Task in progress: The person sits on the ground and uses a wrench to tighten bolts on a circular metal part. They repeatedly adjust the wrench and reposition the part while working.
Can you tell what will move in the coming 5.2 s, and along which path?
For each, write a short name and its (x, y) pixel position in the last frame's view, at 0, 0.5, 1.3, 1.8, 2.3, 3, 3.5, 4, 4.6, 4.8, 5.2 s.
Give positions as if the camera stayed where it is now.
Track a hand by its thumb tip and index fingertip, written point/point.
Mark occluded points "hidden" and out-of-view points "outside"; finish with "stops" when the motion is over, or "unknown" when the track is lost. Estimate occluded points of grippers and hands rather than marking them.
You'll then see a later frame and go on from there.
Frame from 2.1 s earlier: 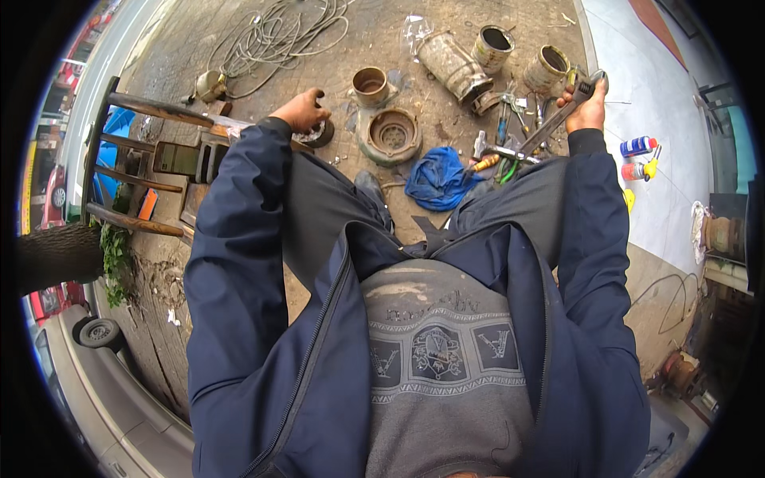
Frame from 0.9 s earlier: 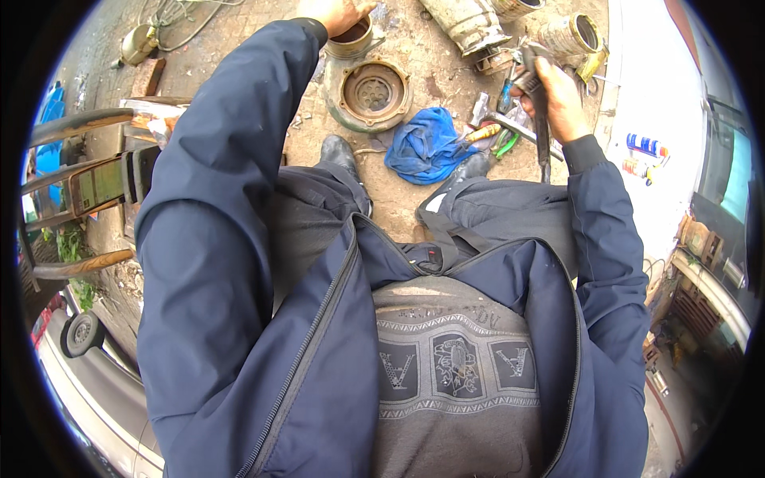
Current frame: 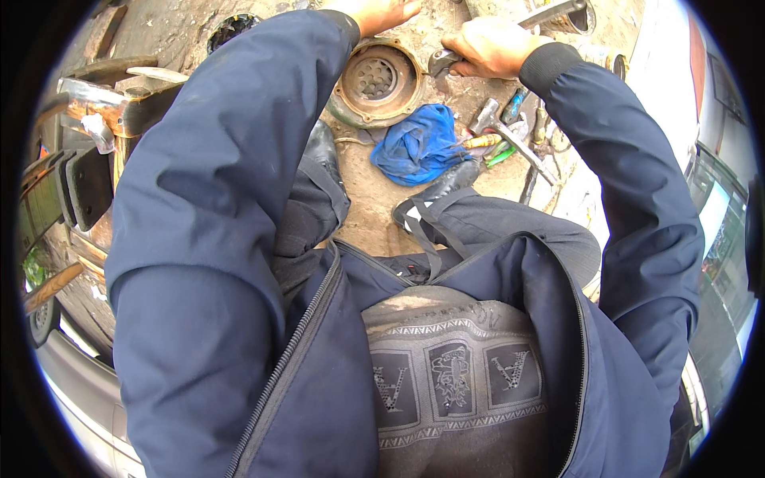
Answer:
adjustable wrench: (508, 32) (495, 95) (496, 30) (436, 137) (512, 60) (524, 75) (479, 31) (478, 24) (502, 31) (471, 34) (446, 142)
right hand: (454, 67)/(451, 43) (439, 84)/(461, 83) (452, 72)/(462, 50) (439, 88)/(432, 106) (456, 76)/(471, 58) (469, 78)/(490, 64) (452, 74)/(449, 53) (430, 50)/(446, 38) (455, 71)/(457, 45) (444, 60)/(450, 50) (429, 82)/(428, 108)

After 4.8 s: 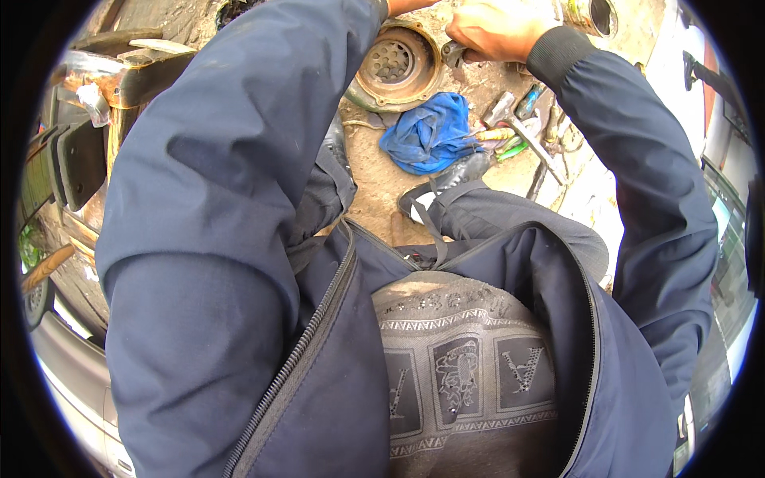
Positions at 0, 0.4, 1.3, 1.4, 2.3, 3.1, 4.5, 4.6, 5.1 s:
adjustable wrench: (496, 24) (461, 132) (535, 35) (506, 28) (540, 45) (524, 73) (508, 131) (491, 133) (448, 135)
right hand: (467, 48)/(473, 38) (449, 69)/(445, 96) (475, 63)/(480, 41) (480, 62)/(481, 44) (483, 67)/(496, 50) (463, 72)/(485, 71) (482, 86)/(480, 101) (470, 88)/(469, 104) (449, 81)/(438, 93)

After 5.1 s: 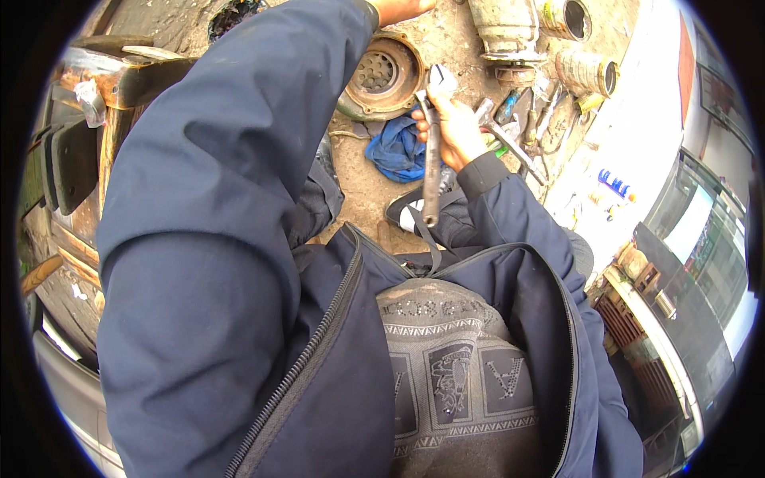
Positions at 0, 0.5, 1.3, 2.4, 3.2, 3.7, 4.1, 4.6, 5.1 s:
adjustable wrench: (433, 141) (501, 46) (531, 79) (429, 142) (440, 141) (455, 34) (499, 133) (443, 154) (378, 133)
right hand: (432, 89)/(422, 101) (452, 71)/(462, 63) (469, 77)/(485, 69) (433, 97)/(417, 107) (427, 97)/(422, 104) (444, 62)/(452, 61) (460, 101)/(471, 110) (427, 111)/(425, 116) (404, 89)/(390, 97)

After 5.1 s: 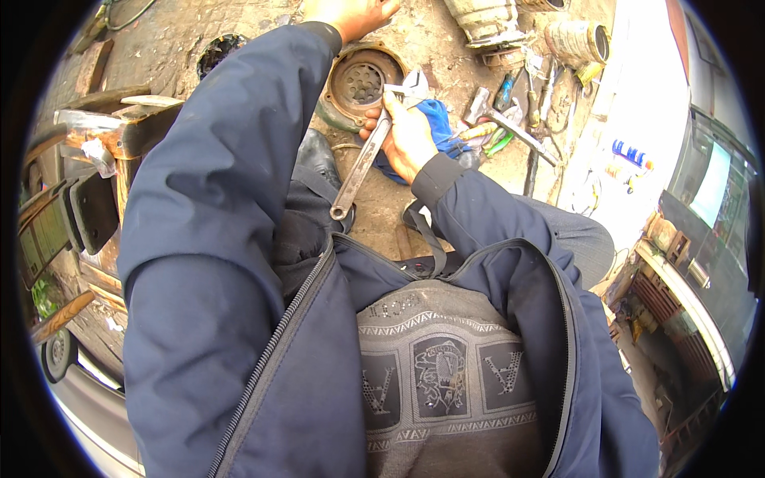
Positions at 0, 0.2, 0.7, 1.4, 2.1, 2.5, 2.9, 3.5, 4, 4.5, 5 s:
adjustable wrench: (374, 141) (429, 151) (453, 38) (458, 151) (407, 154) (378, 151) (478, 41) (490, 127) (445, 151) (374, 146) (429, 30)
right hand: (391, 94)/(380, 104) (407, 104)/(406, 116) (455, 69)/(459, 58) (435, 120)/(439, 127) (402, 115)/(399, 120) (388, 109)/(381, 114) (442, 54)/(439, 43) (462, 113)/(466, 117) (425, 123)/(430, 129) (387, 106)/(376, 113) (438, 44)/(433, 38)

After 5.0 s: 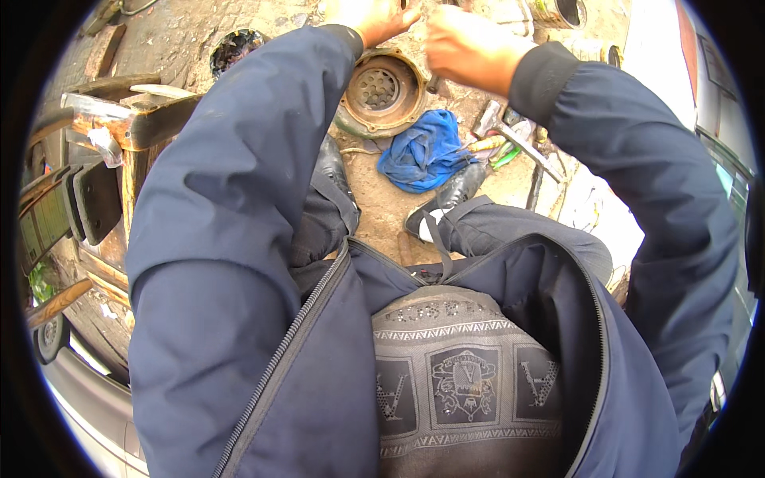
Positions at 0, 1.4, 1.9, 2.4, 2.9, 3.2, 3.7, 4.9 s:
adjustable wrench: (448, 42) (504, 198) (500, 199) (501, 197) (499, 195) (496, 193) stops
left hand: (419, 1)/outside (416, 71)/(408, 69) (411, 73)/(413, 68) (411, 70)/(397, 70) (410, 65)/(396, 65) (405, 70)/(392, 70) (409, 69)/(393, 70) (407, 65)/(386, 66)
right hand: (456, 57)/(451, 50) (482, 194)/(481, 194) (478, 196)/(478, 196) (477, 196)/(476, 195) (474, 198)/(476, 196) (474, 196)/(471, 195) stops

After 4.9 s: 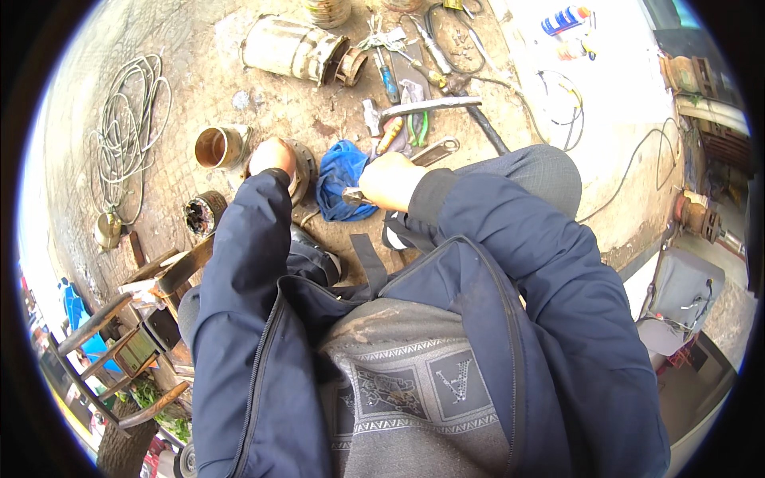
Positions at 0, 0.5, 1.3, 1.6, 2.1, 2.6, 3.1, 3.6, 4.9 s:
right hand: (376, 193)/(380, 191) (379, 193)/(381, 191) (380, 193)/(382, 190) (381, 192)/(382, 189) (380, 191)/(382, 188) (388, 190)/(389, 185) stops

